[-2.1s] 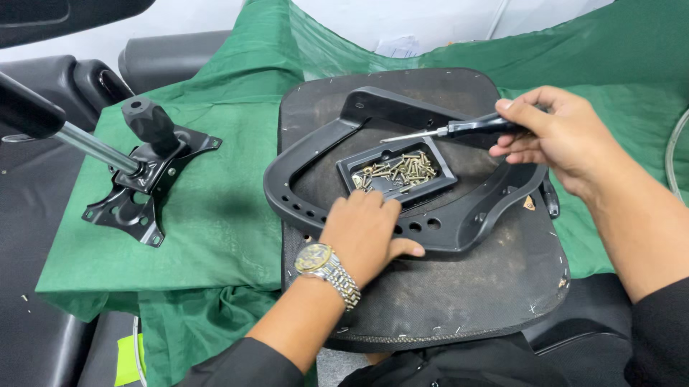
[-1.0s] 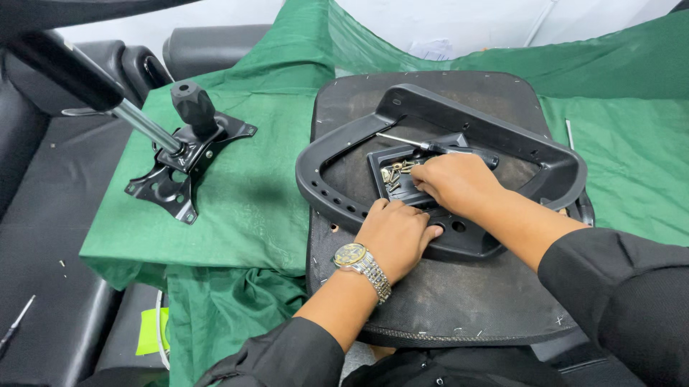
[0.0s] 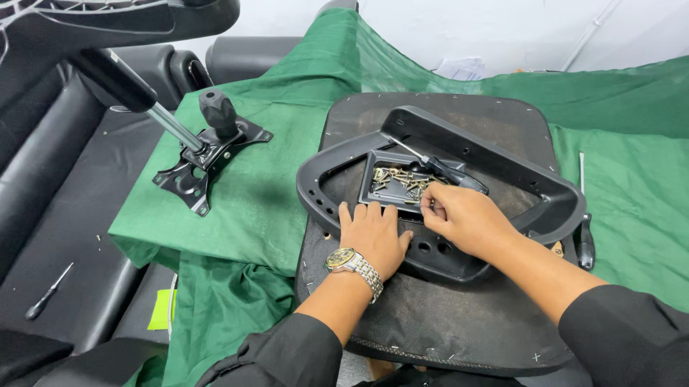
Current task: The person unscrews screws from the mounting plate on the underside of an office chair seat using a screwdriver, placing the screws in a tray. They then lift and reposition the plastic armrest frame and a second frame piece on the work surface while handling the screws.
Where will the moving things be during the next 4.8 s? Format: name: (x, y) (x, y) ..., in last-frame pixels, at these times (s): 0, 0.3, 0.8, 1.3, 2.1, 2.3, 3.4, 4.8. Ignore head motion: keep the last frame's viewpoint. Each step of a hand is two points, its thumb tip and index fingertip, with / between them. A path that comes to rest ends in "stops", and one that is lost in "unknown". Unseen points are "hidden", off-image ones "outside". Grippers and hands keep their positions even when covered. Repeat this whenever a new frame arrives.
black plastic armrest frame with round holes: (474, 148) (474, 148) (474, 148) (474, 148) (474, 148) (474, 148) (474, 148) (472, 135)
small metal screw: (427, 205) (413, 226) hidden hidden hidden hidden hidden hidden
left hand: (410, 235)/(390, 217) (410, 233)/(399, 234) (391, 227)/(374, 227) (398, 233)/(394, 228) (406, 212)/(405, 215) (402, 214)/(400, 216) (400, 233)/(386, 227) (372, 218)/(363, 215)
right hand: (425, 214)/(430, 206) (421, 239)/(425, 233) (415, 242)/(418, 237) (409, 243)/(417, 237) (413, 220)/(413, 224) (414, 215)/(415, 221) (414, 218)/(415, 224) (405, 232)/(411, 230)

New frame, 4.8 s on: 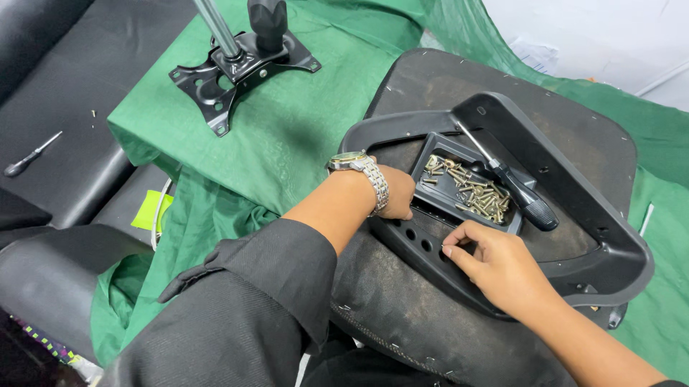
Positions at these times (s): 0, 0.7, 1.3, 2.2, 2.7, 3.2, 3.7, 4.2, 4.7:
black plastic armrest frame with round holes: (558, 168) (565, 173) (563, 174) (565, 170) (554, 152) (553, 158) (549, 156) (543, 166) (557, 183)
small metal screw: hidden hidden hidden hidden (424, 227) (466, 245) (477, 257) (523, 270) (494, 286)
left hand: (409, 219)/(398, 211) (406, 223)/(403, 218) (416, 215)/(406, 215) (411, 220)/(400, 218) (410, 226)/(403, 222) (414, 225)/(409, 224) (472, 260)/(458, 254) (467, 262)/(462, 258) (468, 267)/(450, 260)
right hand: (444, 251)/(449, 250) (418, 226)/(422, 221) (410, 220)/(417, 211) (416, 223)/(422, 220) (430, 230)/(429, 226) (469, 245)/(474, 245) (488, 256)/(492, 253) (528, 271)/(534, 269) (501, 289)/(500, 293)

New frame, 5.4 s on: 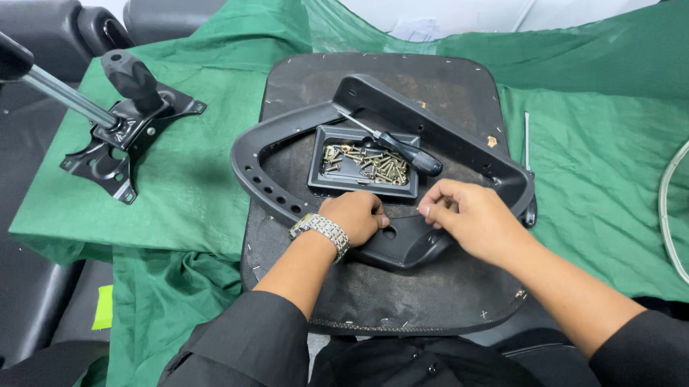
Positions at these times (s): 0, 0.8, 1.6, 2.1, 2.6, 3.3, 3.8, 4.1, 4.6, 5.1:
black-handled screwdriver: (392, 142) (392, 142) (392, 142) (392, 142) (392, 142) (390, 141) (472, 139) (430, 181) (428, 179) (415, 177)
black plastic armrest frame with round holes: (428, 125) (428, 117) (428, 117) (428, 117) (428, 117) (422, 118) (422, 120) (424, 120) (422, 120) (418, 114)
small metal screw: (418, 209) (449, 198) (449, 193) (380, 216) stops
left hand: (387, 222)/(379, 223) (381, 221)/(370, 223) (381, 217)/(377, 219) (380, 219)/(374, 221) (381, 219)/(373, 220) (379, 217)/(372, 222) (376, 213)/(372, 220) stops
right hand: (425, 211)/(426, 212) (459, 201)/(461, 197) (451, 194)/(455, 195) (387, 215)/(390, 212) (385, 213)/(387, 210) (402, 184)/(410, 139) (497, 110)/(496, 109) (436, 151)/(445, 144) (435, 145)/(444, 143) (407, 143)/(444, 142)

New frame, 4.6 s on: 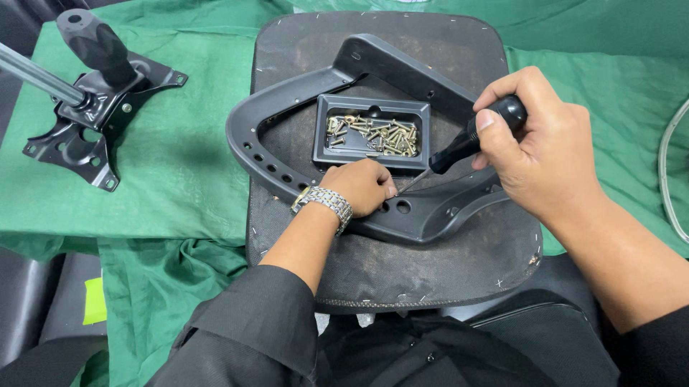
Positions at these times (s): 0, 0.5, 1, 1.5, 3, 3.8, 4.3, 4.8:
black-handled screwdriver: (458, 151) (444, 149) (441, 147) (426, 150) (427, 154) (420, 160) stops
black plastic armrest frame with round holes: (436, 89) (431, 83) (426, 79) (413, 74) stops
right hand: (479, 113)/(485, 109) (448, 111)/(488, 108) (438, 116)/(451, 116) (429, 129)/(440, 112) (419, 129)/(426, 116) (418, 149)/(414, 110) (418, 141)/(422, 107) (417, 138)/(428, 119)

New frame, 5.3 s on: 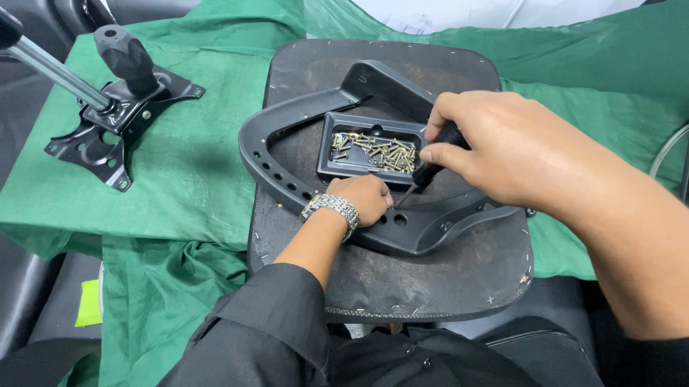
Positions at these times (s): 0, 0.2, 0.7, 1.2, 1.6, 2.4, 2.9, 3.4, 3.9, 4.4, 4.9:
black-handled screwdriver: (426, 172) (429, 169) (426, 173) (425, 172) (420, 180) (433, 168) (425, 167) (423, 169) (422, 172) (503, 139) (490, 180)
black plastic armrest frame with round holes: (420, 99) (411, 95) (409, 93) (408, 92) (403, 94) (418, 98) (412, 100) (417, 104) (419, 109) (433, 114) (438, 112)
left hand: (391, 201)/(387, 205) (390, 202)/(387, 206) (390, 202)/(386, 207) (391, 202)/(386, 205) (388, 203)/(387, 206) (393, 210)/(390, 211) (392, 216)/(393, 208) (390, 214)/(391, 208) (391, 215)/(391, 212) (394, 247)/(391, 208) (390, 255)/(390, 202)
right hand: (426, 158)/(438, 134) (434, 170)/(422, 128) (426, 172)/(420, 135) (427, 171)/(413, 121) (430, 171)/(421, 132) (446, 181)/(412, 144) (428, 165)/(427, 140) (431, 166)/(442, 145) (428, 172)/(432, 148) (505, 142)/(517, 121) (501, 207)/(506, 176)

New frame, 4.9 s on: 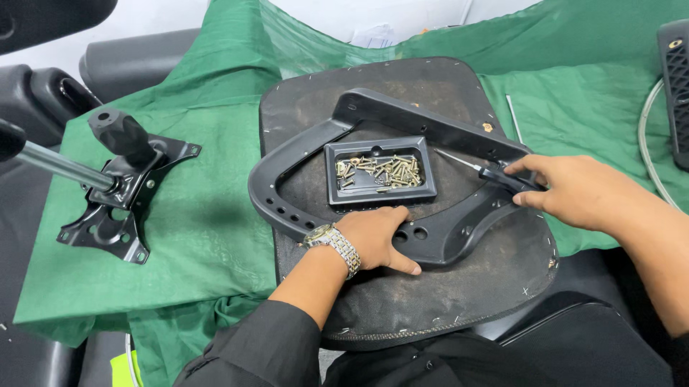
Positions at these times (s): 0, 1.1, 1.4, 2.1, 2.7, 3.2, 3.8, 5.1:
black-handled screwdriver: (495, 175) (489, 174) (483, 194) (488, 194) (483, 192) (481, 161) (465, 155) (457, 175)
black plastic armrest frame with round holes: (428, 125) (433, 142) (435, 139) (430, 137) (428, 135) (430, 132) (422, 127) (427, 130)
left hand: (418, 274)/(403, 220) (359, 278)/(382, 224) (374, 220)/(345, 208) (366, 185)/(362, 177) (366, 177)/(368, 179) (398, 164)/(390, 153) (443, 171)/(443, 194) (364, 220)/(352, 194)
right hand: (514, 200)/(510, 168) (486, 192)/(491, 173) (505, 207)/(482, 189) (504, 207)/(485, 191) (501, 203)/(488, 186) (497, 173)/(487, 157) (456, 185)/(454, 182) (461, 199)/(458, 193)

